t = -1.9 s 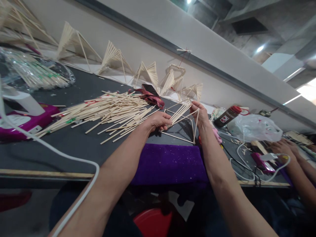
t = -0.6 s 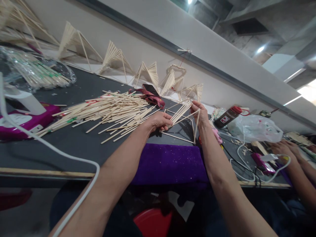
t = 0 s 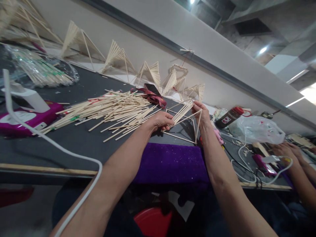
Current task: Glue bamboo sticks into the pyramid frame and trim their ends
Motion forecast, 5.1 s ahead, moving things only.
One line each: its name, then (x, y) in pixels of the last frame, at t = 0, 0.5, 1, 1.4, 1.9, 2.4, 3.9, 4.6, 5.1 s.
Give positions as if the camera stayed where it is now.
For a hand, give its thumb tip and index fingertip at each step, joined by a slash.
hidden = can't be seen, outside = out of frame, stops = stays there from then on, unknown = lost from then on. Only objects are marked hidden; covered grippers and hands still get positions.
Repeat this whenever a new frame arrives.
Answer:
single bamboo stick: (188, 117) (188, 118) (188, 118) (188, 119) (187, 118) (188, 118) (198, 109) (206, 122) (205, 124)
left hand: (176, 125)/(176, 124) (177, 125)/(177, 124) (177, 126)/(177, 124) (176, 126)/(176, 124) (176, 126)/(177, 125) (177, 126)/(176, 124) (198, 113)/(192, 111) (206, 126)/(203, 123) (205, 129)/(202, 127)
right hand: (193, 105)/(195, 103) (193, 105)/(195, 103) (193, 105)/(194, 103) (192, 105)/(194, 102) (192, 105)/(193, 102) (192, 105)/(193, 103) (199, 106)/(195, 103) (217, 135)/(218, 138) (218, 131)/(218, 133)

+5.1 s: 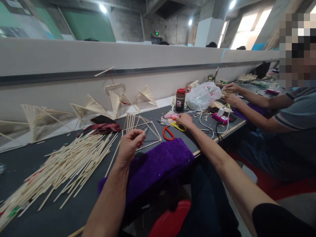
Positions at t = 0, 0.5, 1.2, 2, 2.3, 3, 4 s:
single bamboo stick: (144, 132) (145, 133) (145, 134) (145, 132) (135, 127) (111, 135) hidden
scissors with red and yellow handles: (169, 129) (169, 130) (168, 129) (178, 113) (159, 124) (129, 140) (140, 138)
left hand: (145, 136)/(144, 135) (147, 136)/(145, 136) (147, 137)/(145, 137) (146, 136)/(144, 136) (136, 133)/(134, 133) (111, 134)/(111, 134) (124, 136)/(123, 135)
right hand: (176, 119)/(179, 119) (175, 125)/(176, 121) (175, 129)/(176, 131) (181, 118)/(181, 118) (168, 127)/(162, 124) (139, 152)/(137, 135) (142, 146)/(144, 135)

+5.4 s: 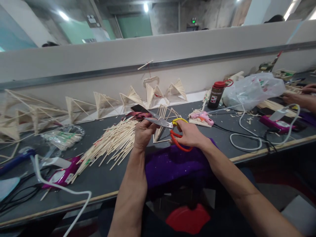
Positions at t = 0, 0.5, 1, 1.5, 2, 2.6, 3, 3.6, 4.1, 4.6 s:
scissors with red and yellow handles: (173, 128) (176, 129) (175, 129) (174, 128) (177, 128) (176, 129) (177, 123) (199, 115) (212, 136) (207, 138)
left hand: (159, 123)/(159, 124) (161, 124)/(162, 129) (162, 123)/(162, 128) (162, 123)/(162, 127) (162, 124)/(163, 130) (163, 124)/(163, 131) (162, 122)/(165, 122) (162, 120)/(164, 119) stops
right hand: (170, 140)/(176, 129) (170, 140)/(176, 131) (174, 138)/(176, 129) (170, 138)/(175, 128) (172, 141)/(177, 130) (173, 137)/(176, 130) (177, 128)/(179, 125) (194, 123)/(200, 118) (212, 139)/(218, 135) (206, 140)/(209, 132)

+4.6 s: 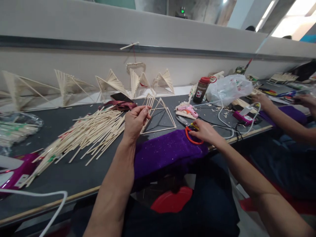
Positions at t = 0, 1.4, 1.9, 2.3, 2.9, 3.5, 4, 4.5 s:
single bamboo stick: (149, 109) (150, 99) (153, 100) (152, 98) (151, 101) (155, 111) stops
scissors with red and yellow handles: (192, 130) (167, 126) stops
left hand: (149, 109)/(151, 108) (138, 111)/(140, 110) (146, 112)/(145, 115) (142, 109)/(143, 111) (144, 119)/(146, 116) (147, 125)/(148, 122) stops
right hand: (190, 131)/(193, 125) (159, 81)/(162, 86) (162, 83)/(163, 88) (164, 83)/(165, 88) (158, 87)/(161, 90) (157, 97)/(158, 99) stops

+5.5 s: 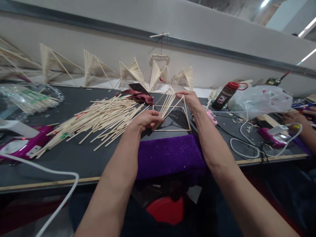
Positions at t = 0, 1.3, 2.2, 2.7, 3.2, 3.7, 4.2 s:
single bamboo stick: (173, 107) (176, 110) (175, 110) (172, 101) (177, 95) (183, 93) (186, 91)
left hand: (164, 120)/(164, 120) (167, 124)/(166, 123) (168, 121)/(166, 122) (165, 118)/(164, 119) (163, 119)/(162, 117) (165, 116)/(163, 114) (161, 112)/(159, 108)
right hand: (176, 96)/(176, 95) (176, 97)/(176, 95) (178, 95)/(178, 95) (183, 90)/(184, 90) (189, 89)/(189, 88) (195, 86)/(195, 88) (200, 87)/(200, 88)

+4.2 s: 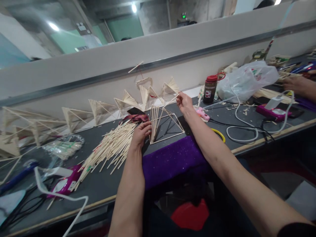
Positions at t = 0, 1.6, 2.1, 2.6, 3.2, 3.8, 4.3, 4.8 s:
bamboo pyramid frame: (164, 124) (164, 124) (164, 124) (164, 124) (164, 125) (151, 126) stops
single bamboo stick: (170, 101) (167, 106) (171, 106) (173, 106) (170, 112) (173, 109) (170, 115) (171, 114)
right hand: (180, 93)/(180, 94) (170, 93)/(171, 95) (172, 94)/(173, 96) (173, 94)/(174, 96) (168, 99)/(168, 100) (171, 95)/(170, 96) (164, 101)/(165, 102) (165, 99)/(166, 101)

